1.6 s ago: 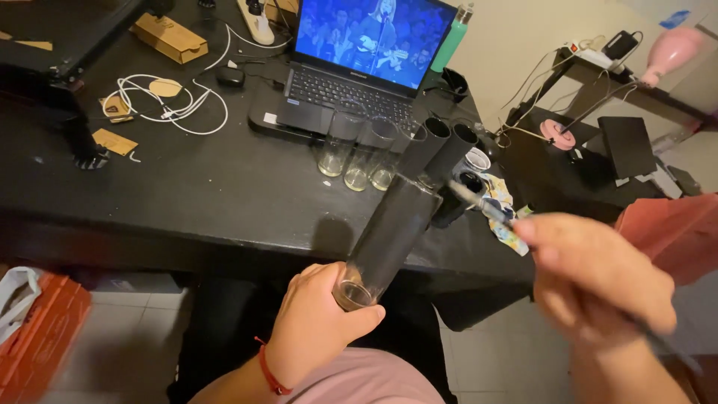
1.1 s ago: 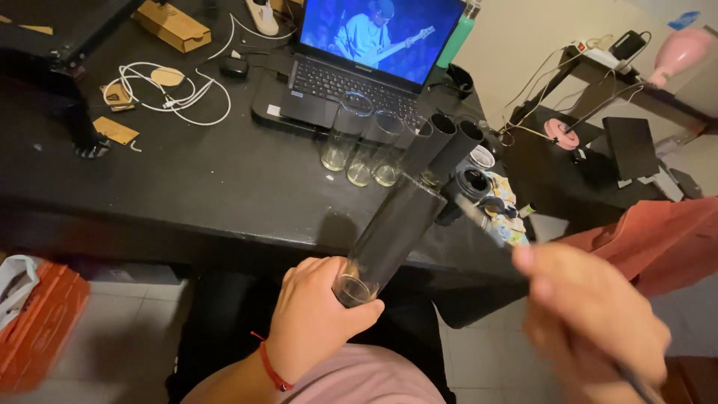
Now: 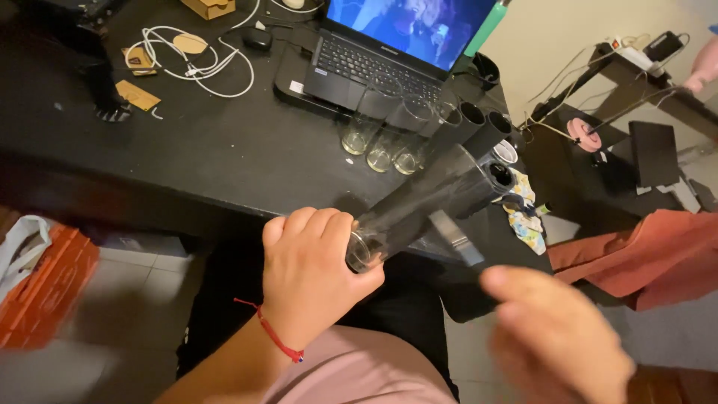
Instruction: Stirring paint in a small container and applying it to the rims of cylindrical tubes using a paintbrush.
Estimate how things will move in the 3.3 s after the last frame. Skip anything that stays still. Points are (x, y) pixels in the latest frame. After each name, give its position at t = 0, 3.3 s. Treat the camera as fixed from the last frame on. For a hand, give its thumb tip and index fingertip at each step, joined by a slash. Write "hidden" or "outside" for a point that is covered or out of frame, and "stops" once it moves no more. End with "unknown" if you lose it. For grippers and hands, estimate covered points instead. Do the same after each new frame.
black-painted glass tube: (418, 209) (333, 215)
black-handled paintbrush: (499, 286) (582, 251)
left hand: (373, 253)/(344, 243) (270, 302)/(338, 362)
right hand: (502, 318)/(488, 301) (601, 267)/(640, 255)

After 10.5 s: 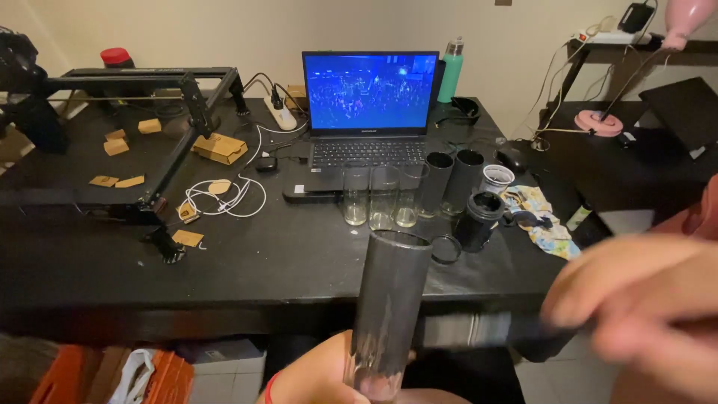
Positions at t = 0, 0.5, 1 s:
black-handled paintbrush: (567, 331) (543, 316) (553, 261)
left hand: (370, 399)/(413, 350) (386, 394)/(365, 382) (383, 388)/(363, 370)
right hand: (593, 334)/(597, 315) (509, 328)/(523, 310) (551, 284)/(577, 277)

